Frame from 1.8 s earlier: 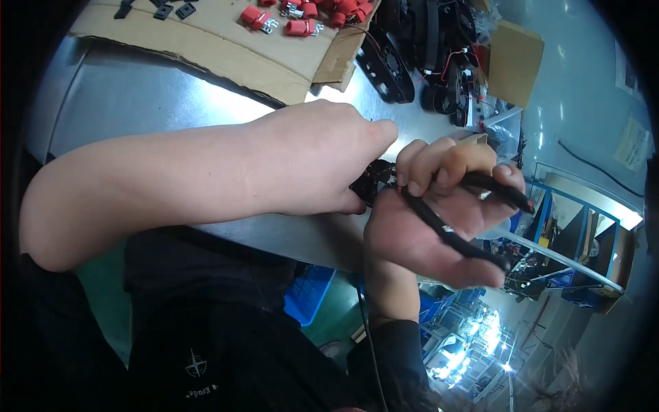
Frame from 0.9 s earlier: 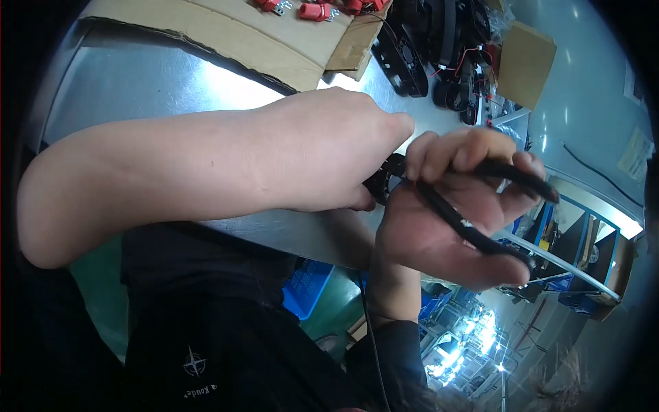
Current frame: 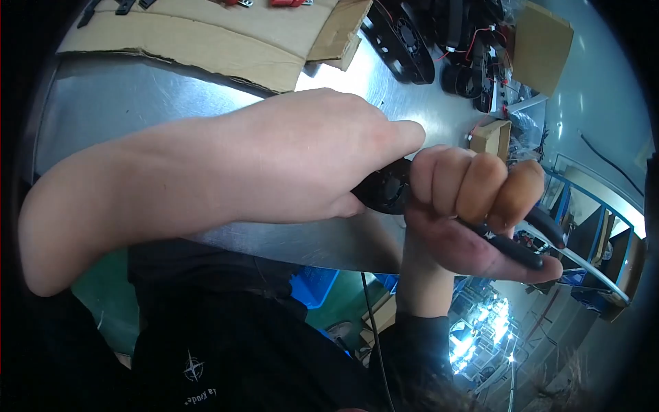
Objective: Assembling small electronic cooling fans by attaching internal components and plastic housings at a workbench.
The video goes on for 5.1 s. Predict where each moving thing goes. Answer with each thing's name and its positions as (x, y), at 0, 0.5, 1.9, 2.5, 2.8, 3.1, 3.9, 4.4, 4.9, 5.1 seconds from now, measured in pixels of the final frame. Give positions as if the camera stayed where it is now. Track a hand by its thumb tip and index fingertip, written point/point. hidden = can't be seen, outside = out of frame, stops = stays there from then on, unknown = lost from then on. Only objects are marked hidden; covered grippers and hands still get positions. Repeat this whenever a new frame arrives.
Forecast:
black-handled cutting pliers: (484, 222) (527, 191) (465, 226) (449, 207) (440, 186) (449, 196) (467, 220) (466, 232) (453, 211) (454, 192)
black oval fan housing with wire: (385, 187) (379, 194) (375, 189) (368, 186) (380, 187) (364, 177) (360, 190) (365, 191) (377, 189) (378, 184)
left hand: (351, 195)/(372, 158) (348, 215)/(366, 170) (353, 210)/(363, 165) (352, 210)/(360, 153) (368, 209)/(378, 158) (350, 197)/(341, 148) (358, 215)/(350, 156) (359, 217)/(349, 158) (366, 210)/(351, 155) (366, 207)/(351, 156)
right hand: (565, 280)/(506, 220) (562, 196)/(506, 207) (533, 310)/(520, 225) (515, 279)/(508, 194) (514, 238)/(486, 163) (517, 253)/(494, 177) (524, 269)/(492, 210) (539, 272)/(523, 177) (526, 306)/(552, 170) (545, 255)/(538, 138)

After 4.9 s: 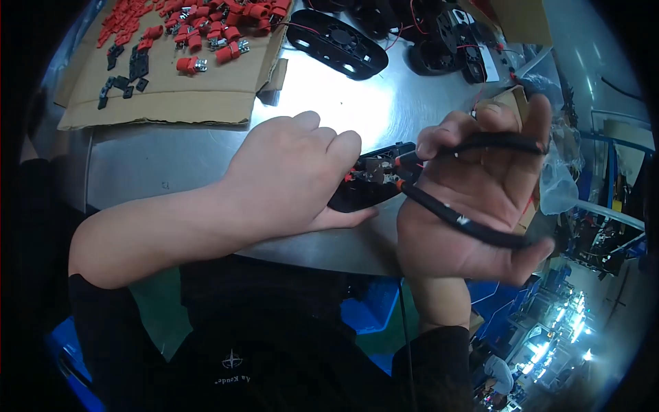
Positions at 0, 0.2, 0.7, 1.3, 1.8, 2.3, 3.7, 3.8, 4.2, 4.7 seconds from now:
black-handled cutting pliers: (427, 183) (422, 162) (431, 193) (435, 199) (452, 218) (483, 219) (485, 155) (440, 163) (439, 149) (448, 127)
black oval fan housing with wire: (366, 185) (366, 180) (361, 182) (355, 186) (356, 195) (369, 190) (391, 161) (365, 124) (341, 141) (345, 157)
left hand: (361, 209)/(329, 159) (361, 206)/(329, 159) (357, 207)/(328, 159) (353, 208)/(332, 160) (354, 218)/(323, 168) (354, 219)/(328, 164) (358, 209)/(359, 125) (343, 149)/(360, 78) (350, 117)/(363, 98) (338, 189)/(366, 135)
right hand: (561, 287)/(534, 94) (567, 207)/(505, 68) (543, 295)/(539, 129) (544, 234)/(491, 164) (551, 227)/(479, 193) (565, 263)/(517, 198) (489, 163)/(444, 94) (442, 153)/(399, 104) (425, 116)/(413, 103) (439, 153)/(428, 106)

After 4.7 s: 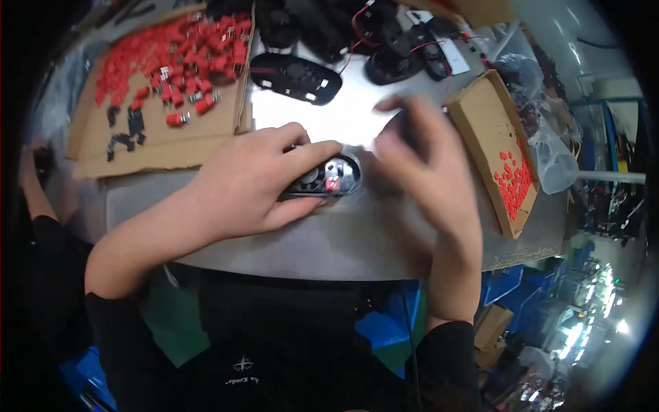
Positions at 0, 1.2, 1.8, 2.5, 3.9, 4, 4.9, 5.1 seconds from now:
black-handled cutting pliers: (399, 132) (409, 205) (477, 173) (414, 277) (463, 190) (467, 188) (474, 181) (452, 184)
black oval fan housing with wire: (317, 177) (330, 187) (342, 213) (341, 197) (348, 197) (349, 199) (348, 211) (356, 206)
left hand: (317, 207)/(332, 155) (331, 228)/(325, 192) (336, 237)/(336, 182) (335, 218)/(332, 170) (340, 214)/(337, 162) (341, 219)/(346, 163) (330, 228)/(340, 185) (330, 225)/(353, 174)
right hand: (387, 159)/(384, 117) (532, 312)/(363, 109) (537, 186)/(422, 184) (388, 390)/(379, 222) (542, 239)/(400, 199) (541, 234)/(405, 207) (512, 185)/(398, 217) (574, 214)/(436, 105)

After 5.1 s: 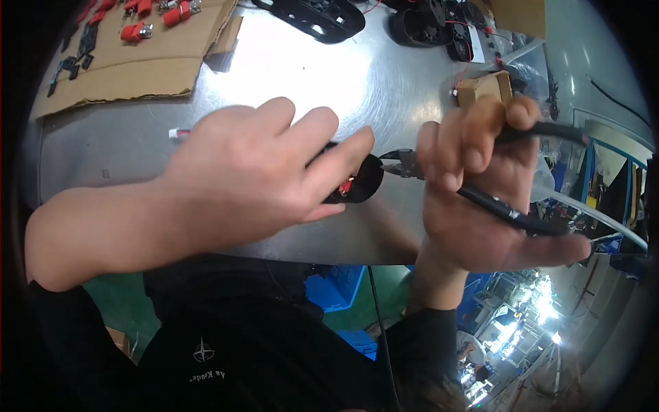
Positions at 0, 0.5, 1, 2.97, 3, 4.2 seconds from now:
black-handled cutting pliers: (468, 180) (447, 195) (427, 279) (425, 101) stops
black oval fan housing with wire: (345, 177) (353, 180) (339, 162) hidden (47, 135) (280, 192)
left hand: (305, 194)/(353, 136) (318, 185)/(359, 132) (311, 191)/(350, 119) unknown
right hand: (594, 262)/(516, 98) (563, 303)/(483, 131) (429, 387)/(425, 250) (237, 68)/(240, 21) (207, 60)/(212, 21) (338, 141)/(323, 123)

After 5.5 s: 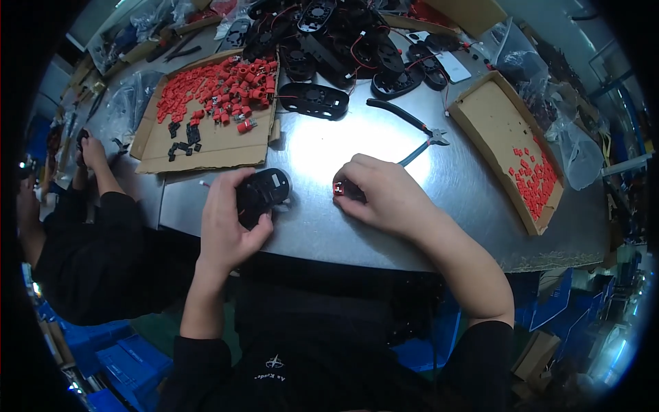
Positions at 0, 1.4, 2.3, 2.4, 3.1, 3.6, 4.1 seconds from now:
black oval fan housing with wire: (262, 194) (328, 189) (332, 184) (332, 184) (331, 189) (338, 190) (352, 179)
black oval fan housing with wire: (314, 101) (314, 101) (314, 101) (314, 101) (314, 101) (314, 101) (292, 101)
left hand: (264, 213)/(251, 174) (326, 208)/(338, 157) (326, 203)/(342, 154) (326, 202)/(340, 154) (328, 208)/(331, 163) (328, 213)/(330, 166) (355, 205)/(343, 166)
right hand: (341, 197)/(343, 181) (370, 200)/(360, 152) (357, 206)/(361, 167) (356, 204)/(361, 168) (359, 208)/(347, 161) (358, 209)/(348, 162) (277, 110)/(272, 97)

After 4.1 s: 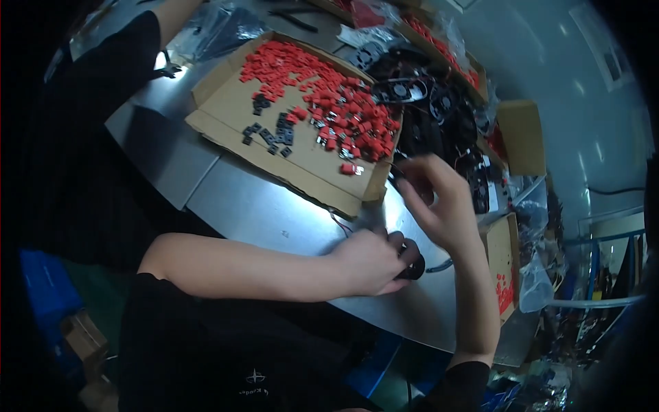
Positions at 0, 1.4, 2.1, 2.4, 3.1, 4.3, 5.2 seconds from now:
black oval fan housing with wire: (410, 181) (421, 198) stops
left hand: (401, 282)/(404, 247) (395, 282)/(401, 248) (389, 281)/(401, 247) (393, 282)/(398, 248) (393, 283)/(398, 251) (381, 283)/(402, 247) (389, 284)/(405, 249)
right hand: (403, 185)/(403, 169) (439, 236)/(445, 227) (440, 248)/(443, 239) (417, 281)/(421, 272) (421, 289)/(422, 278) (419, 285)/(414, 267) (430, 279)/(426, 268)

